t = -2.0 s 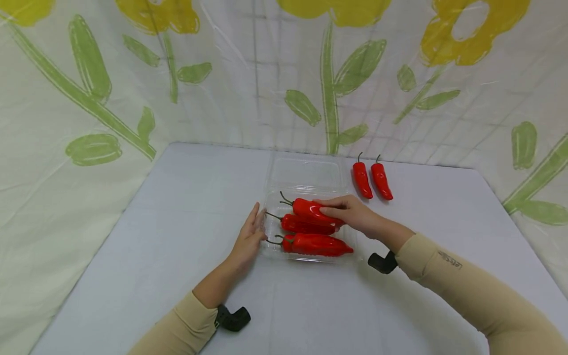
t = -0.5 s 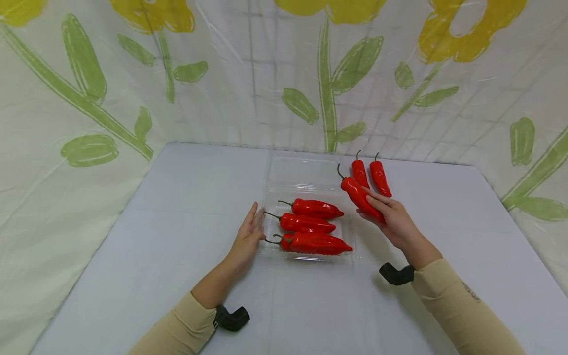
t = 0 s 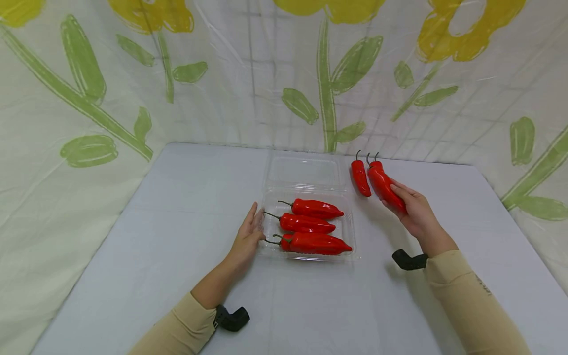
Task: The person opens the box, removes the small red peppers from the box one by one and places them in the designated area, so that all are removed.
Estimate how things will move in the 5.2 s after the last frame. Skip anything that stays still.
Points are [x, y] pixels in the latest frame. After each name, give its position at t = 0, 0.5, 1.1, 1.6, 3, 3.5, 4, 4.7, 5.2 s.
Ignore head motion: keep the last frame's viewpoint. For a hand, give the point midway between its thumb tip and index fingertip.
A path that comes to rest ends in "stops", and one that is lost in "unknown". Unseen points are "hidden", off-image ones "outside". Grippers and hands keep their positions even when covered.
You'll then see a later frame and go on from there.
red pepper: [385, 187] [404, 178] [408, 169] [409, 169] hidden hidden [394, 175] stops
right hand: [387, 181] [404, 170] [410, 164] [407, 165] unknown

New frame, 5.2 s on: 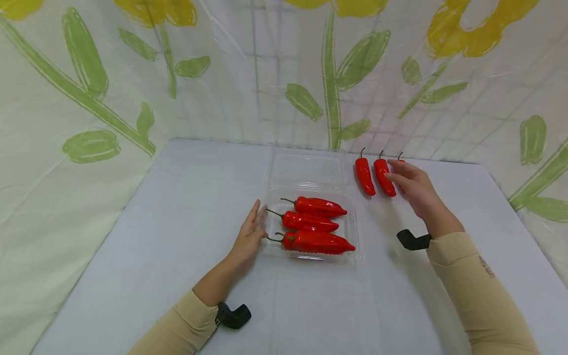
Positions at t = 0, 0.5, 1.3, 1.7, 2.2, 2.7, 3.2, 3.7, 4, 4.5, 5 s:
red pepper: [321, 242] [321, 242] [321, 242] [321, 242] [321, 242] [319, 243] [319, 241] [316, 229] [318, 227] [331, 217] [344, 209]
right hand: [383, 167] [353, 179] [320, 207] [308, 220] [303, 236] [303, 243] [303, 242] [303, 229] [305, 224] [322, 213] [340, 202]

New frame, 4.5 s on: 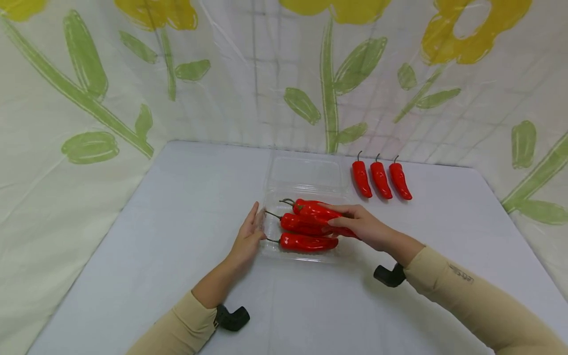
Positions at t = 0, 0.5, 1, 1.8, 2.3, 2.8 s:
red pepper: [329, 219] [342, 211] [355, 207] [397, 189] [426, 179] [435, 173]
right hand: [321, 215] [338, 204] [353, 201] [402, 185] [431, 174] [438, 168]

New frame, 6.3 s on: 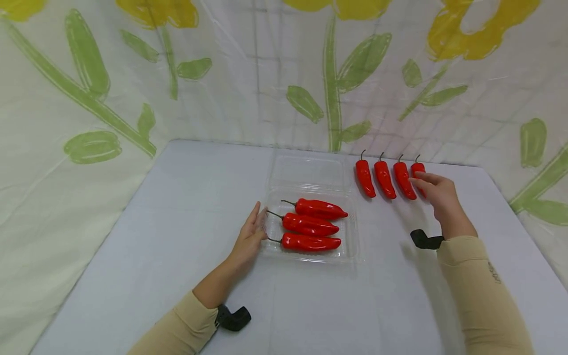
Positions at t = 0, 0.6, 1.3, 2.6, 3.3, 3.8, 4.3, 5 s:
right hand: [411, 175] [391, 183] [341, 204] [292, 235] [289, 246] [286, 244] [286, 241] [291, 239]

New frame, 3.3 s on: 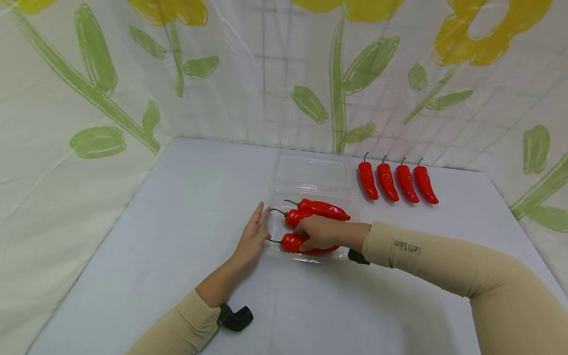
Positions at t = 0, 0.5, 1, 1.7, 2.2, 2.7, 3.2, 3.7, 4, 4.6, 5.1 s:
red pepper: [310, 245] [309, 245] [309, 244] [314, 243] [321, 243] [330, 241] [342, 240] [358, 242] [368, 238] [392, 230] [385, 236]
right hand: [293, 246] [289, 244] [290, 241] [295, 240] [303, 239] [313, 235] [328, 231] [345, 231] [355, 223] [386, 212] [382, 221]

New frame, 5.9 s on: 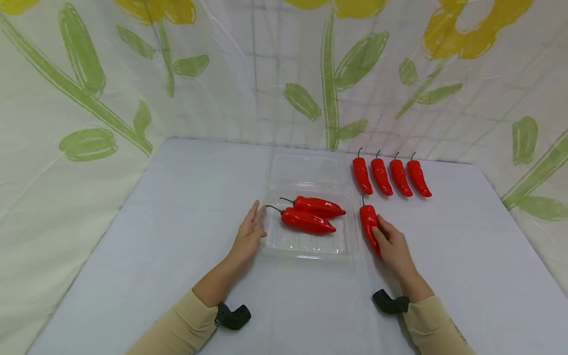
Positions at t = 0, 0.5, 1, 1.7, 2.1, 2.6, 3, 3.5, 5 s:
right hand: [373, 219] [374, 219] [384, 212] [378, 182] [357, 173] [321, 185] [301, 202] [291, 215] [290, 224]

